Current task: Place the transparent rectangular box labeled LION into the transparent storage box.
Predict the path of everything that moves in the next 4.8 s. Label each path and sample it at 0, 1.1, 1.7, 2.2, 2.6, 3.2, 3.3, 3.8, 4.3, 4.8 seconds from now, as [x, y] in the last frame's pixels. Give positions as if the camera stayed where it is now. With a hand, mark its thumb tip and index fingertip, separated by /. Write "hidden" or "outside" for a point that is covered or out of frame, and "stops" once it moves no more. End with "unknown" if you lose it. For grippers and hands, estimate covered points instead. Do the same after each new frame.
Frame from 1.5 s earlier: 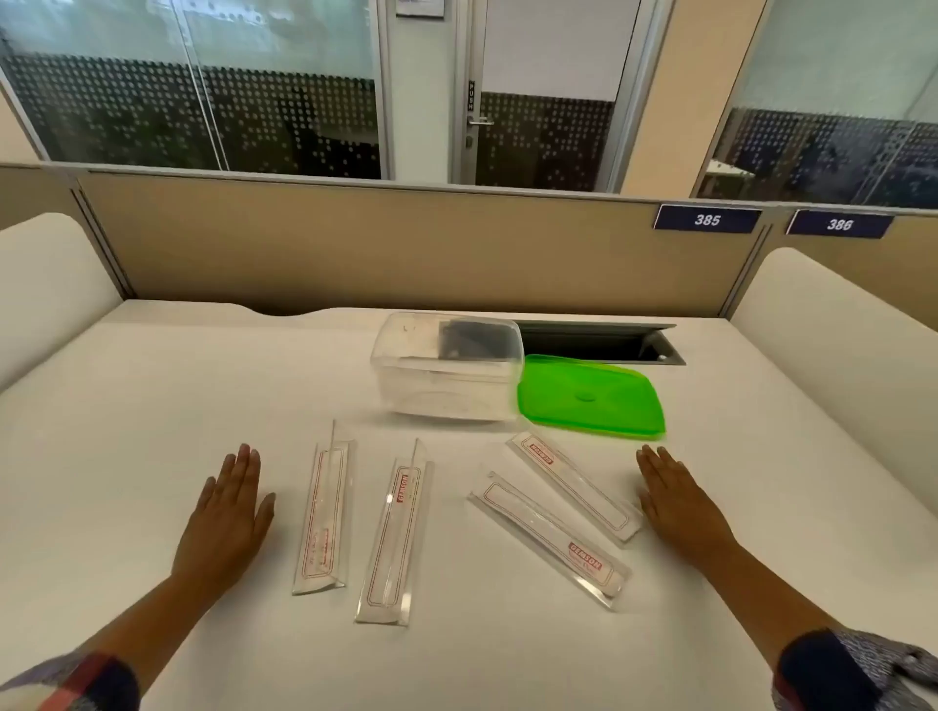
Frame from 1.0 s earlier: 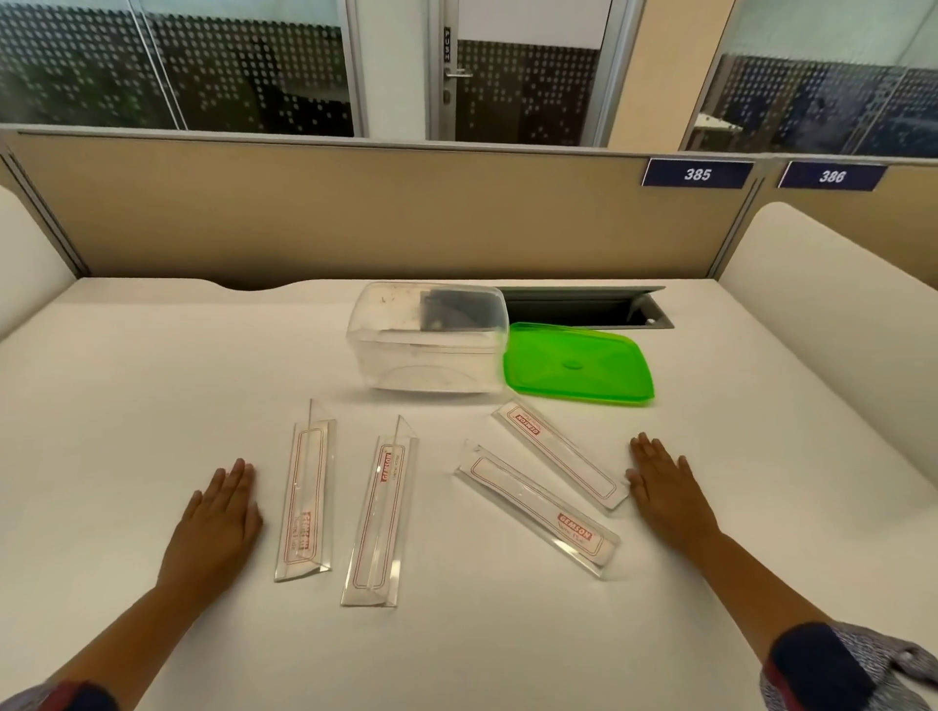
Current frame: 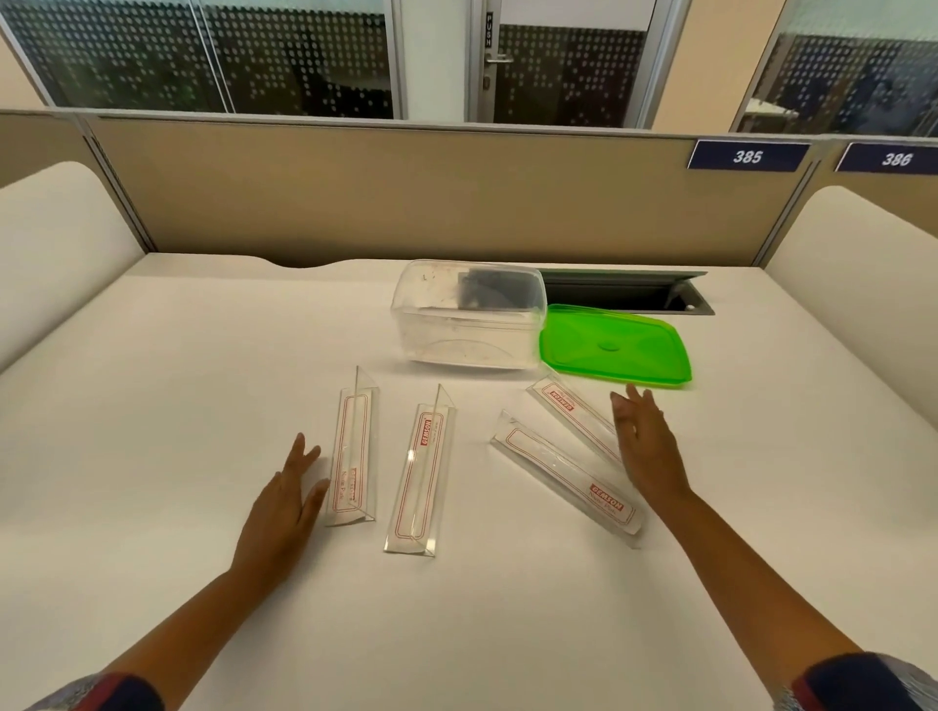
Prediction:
clear name plate labeled LION: [353, 452] [353, 452] [355, 447] [338, 425] [327, 398] [373, 367] [385, 365] [423, 356] [457, 300] [467, 280]
left hand: [332, 477]/[311, 435] [383, 503]/[355, 475] [383, 507]/[356, 471] [336, 474]/[340, 449] [262, 429]/[294, 408] [292, 393]/[335, 378] [304, 386]/[347, 375] [350, 366]/[383, 362] [381, 294]/[398, 296] [396, 243]/[407, 260]
right hand: [613, 403]/[606, 391] [466, 505]/[460, 464] [467, 504]/[460, 463] [468, 504]/[461, 463] [468, 503]/[461, 462] [477, 418]/[494, 366] [482, 400]/[504, 351] [501, 359]/[503, 322] [528, 283]/[536, 274] [526, 279]/[532, 266]

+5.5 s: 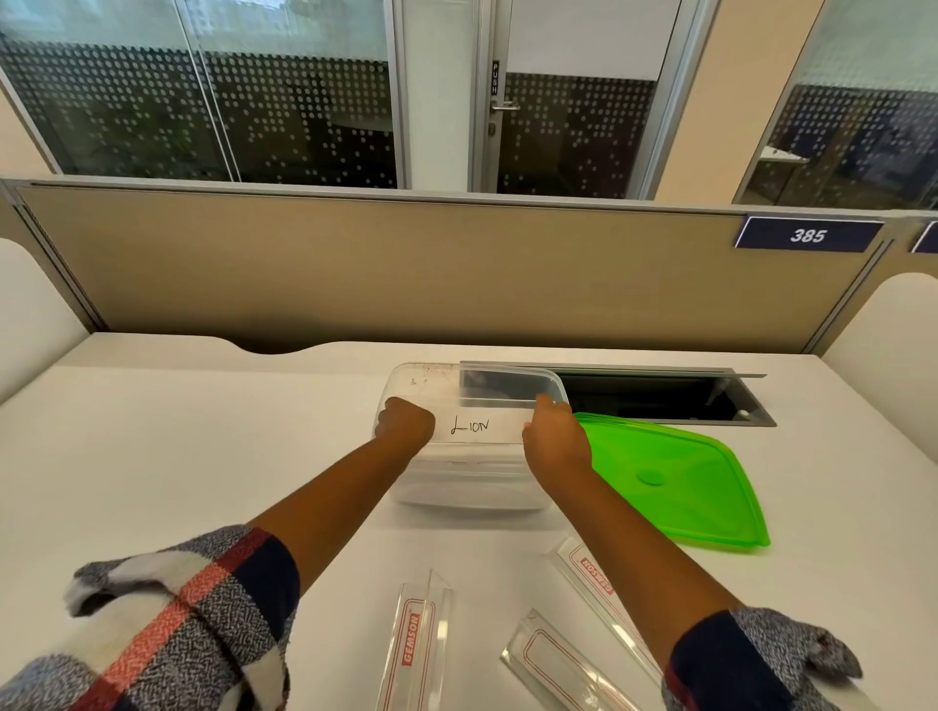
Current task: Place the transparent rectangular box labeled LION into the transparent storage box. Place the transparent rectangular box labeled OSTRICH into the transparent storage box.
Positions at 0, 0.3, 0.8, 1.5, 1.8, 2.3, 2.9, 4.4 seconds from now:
clear name plate labeled LION: [475, 424] [473, 435] [473, 434] [471, 436] [467, 443] stops
left hand: [418, 418]/[397, 410] [423, 427]/[406, 423] [425, 416]/[418, 416] [424, 413]/[407, 405] [422, 399]/[405, 373] [418, 422]/[403, 374] [353, 642]/[348, 591] outside
right hand: [538, 426]/[545, 399] [538, 429]/[535, 416] [512, 409]/[522, 413] [517, 408]/[520, 410] [528, 398]/[520, 396] [530, 406]/[522, 407] [485, 626]/[487, 569] outside/[447, 686]

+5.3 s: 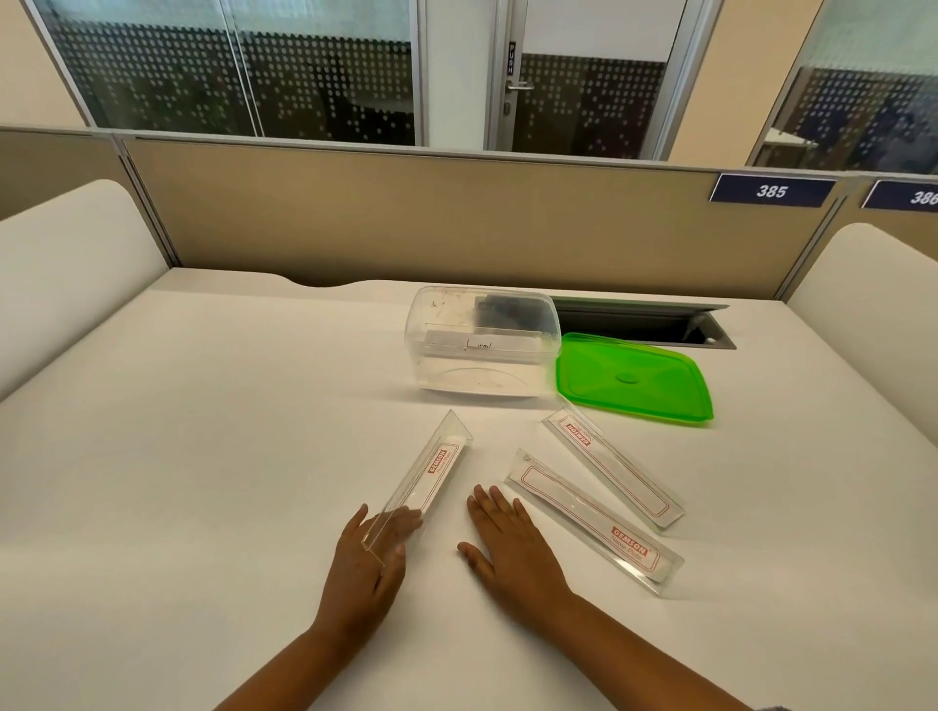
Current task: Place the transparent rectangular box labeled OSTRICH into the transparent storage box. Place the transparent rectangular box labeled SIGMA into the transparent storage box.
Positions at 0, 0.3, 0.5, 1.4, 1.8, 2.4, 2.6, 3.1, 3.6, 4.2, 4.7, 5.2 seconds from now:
clear name plate labeled OSTRICH: [419, 485] [421, 452] [421, 417] [478, 338] [489, 323] [483, 345] [485, 354] [480, 371] stops
left hand: [398, 538]/[427, 519] [373, 480]/[415, 481] [362, 436]/[409, 435] [386, 289]/[419, 316] [424, 273]/[416, 289] [413, 324]/[410, 329] [422, 331]/[411, 336] [424, 333]/[410, 338] [444, 335]/[447, 320] [435, 478]/[435, 448] [436, 508]/[436, 471] [442, 507]/[435, 468]
right hand: [464, 534]/[471, 485] [491, 458]/[500, 425] [508, 418]/[507, 393] [559, 315]/[558, 306] [564, 304]/[561, 298] [554, 322]/[548, 314] [555, 331]/[542, 322] [533, 331]/[539, 340] [531, 343]/[519, 334] [483, 477]/[467, 448] [457, 572]/[455, 528] [467, 536]/[457, 498]

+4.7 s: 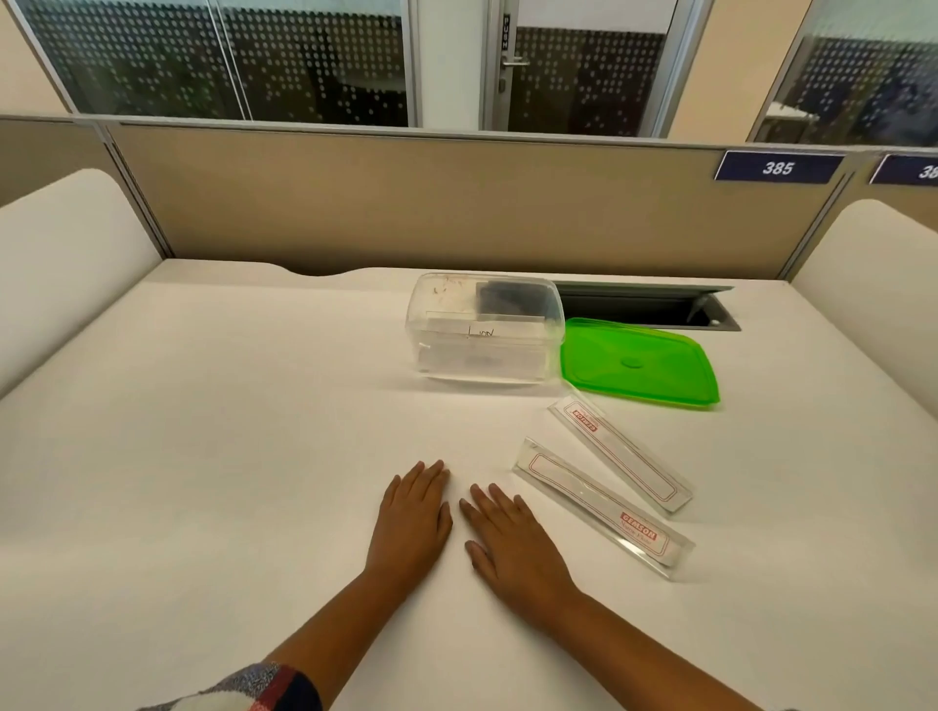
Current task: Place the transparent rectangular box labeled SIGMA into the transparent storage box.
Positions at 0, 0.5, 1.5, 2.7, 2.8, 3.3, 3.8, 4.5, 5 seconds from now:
clear name plate labeled SIGMA: [602, 507] [602, 507] [555, 493] [476, 398] [474, 393] [478, 368] [483, 300] [485, 326] [483, 339]
left hand: [444, 498]/[443, 461] [450, 497]/[441, 458] [468, 451]/[476, 440] [386, 390]/[399, 394] [384, 384]/[399, 387] [394, 366]/[405, 363] [400, 300]/[408, 297] [420, 300]/[419, 306] [436, 309]/[418, 325]
right hand: [467, 561]/[464, 517] [476, 526]/[465, 488] [524, 456]/[515, 449] [563, 427]/[565, 390] [559, 425]/[567, 384] [552, 374]/[567, 357] [550, 309]/[564, 292] [547, 314]/[550, 305] [535, 323]/[544, 337]

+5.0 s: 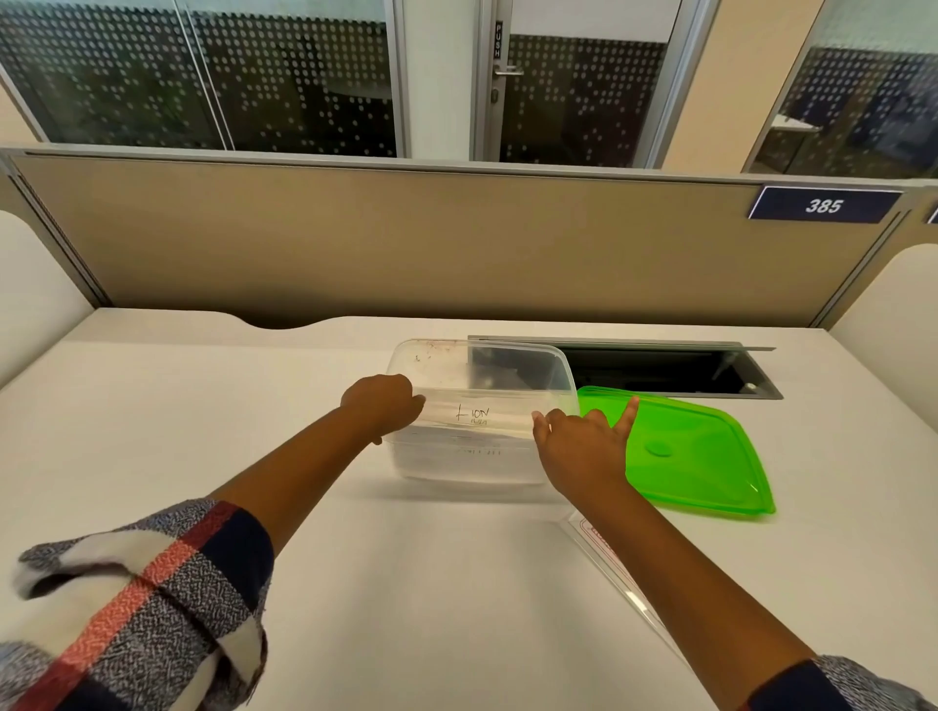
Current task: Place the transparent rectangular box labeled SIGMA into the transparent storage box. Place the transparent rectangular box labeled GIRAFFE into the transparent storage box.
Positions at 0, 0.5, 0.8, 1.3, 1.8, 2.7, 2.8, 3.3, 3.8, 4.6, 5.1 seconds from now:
clear name plate labeled SIGMA: [476, 424] [474, 434] [477, 450] stops
clear name plate labeled GIRAFFE: [621, 581] [621, 581] [621, 581] [621, 581] [621, 581] [621, 581] [621, 581] [653, 591] [617, 587] [506, 573] [479, 507]
left hand: [416, 392]/[394, 410] [406, 393]/[394, 420] [421, 412]/[418, 404] [441, 579]/[435, 565] [438, 645]/[435, 581] [436, 644]/[436, 580] [437, 645]/[436, 581] [435, 645]/[437, 582] [438, 639]/[442, 582] [406, 588]/[404, 597] [363, 515]/[367, 523]
right hand: [543, 414]/[554, 425] [529, 412]/[544, 420] [537, 429]/[529, 420] [522, 568]/[521, 535] [533, 637]/[519, 582] [557, 630]/[549, 596] [590, 610]/[582, 577] [658, 639]/[641, 574] [626, 623]/[598, 573] [527, 623]/[514, 565] [588, 548]/[581, 510]

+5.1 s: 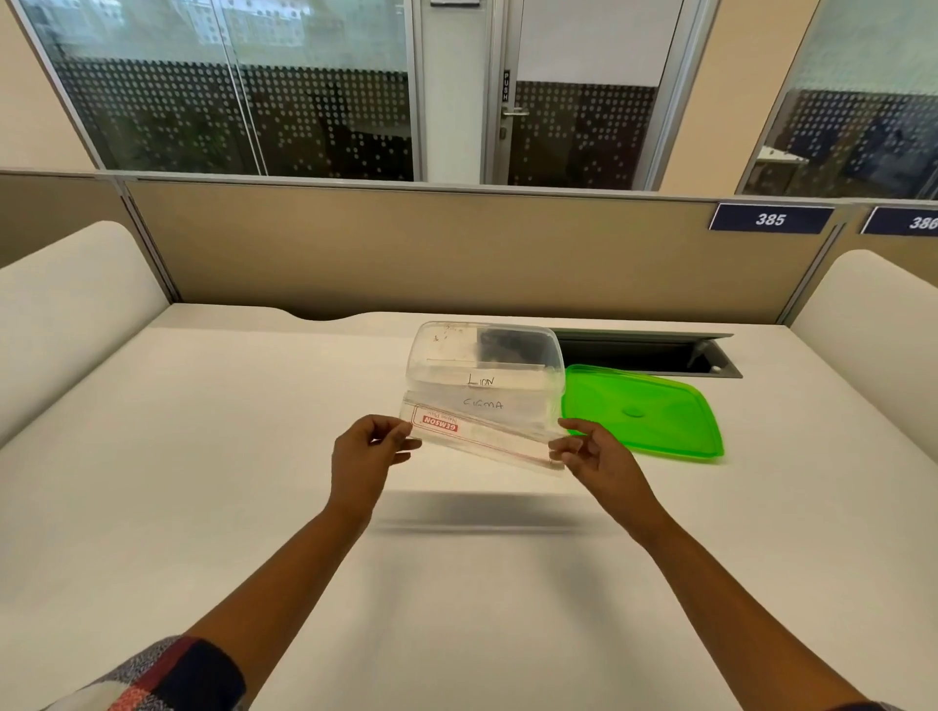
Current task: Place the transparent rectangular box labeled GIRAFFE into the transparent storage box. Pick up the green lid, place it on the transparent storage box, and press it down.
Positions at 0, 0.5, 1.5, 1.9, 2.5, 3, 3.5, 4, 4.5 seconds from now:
clear name plate labeled GIRAFFE: [485, 432] [487, 331] [492, 367] stops
left hand: [402, 424]/[405, 427] [414, 337]/[408, 327] [450, 360]/[447, 362] [448, 353]/[452, 356] [468, 386]/[470, 357] [440, 489]/[440, 458] [437, 508]/[437, 475] stops
right hand: [565, 456]/[559, 424] [563, 339]/[574, 329] [535, 355]/[532, 324] [522, 358]/[527, 327] [524, 371]/[532, 336] [542, 478]/[547, 442] [551, 501]/[560, 466] [590, 452]/[588, 422] [631, 461]/[620, 451]

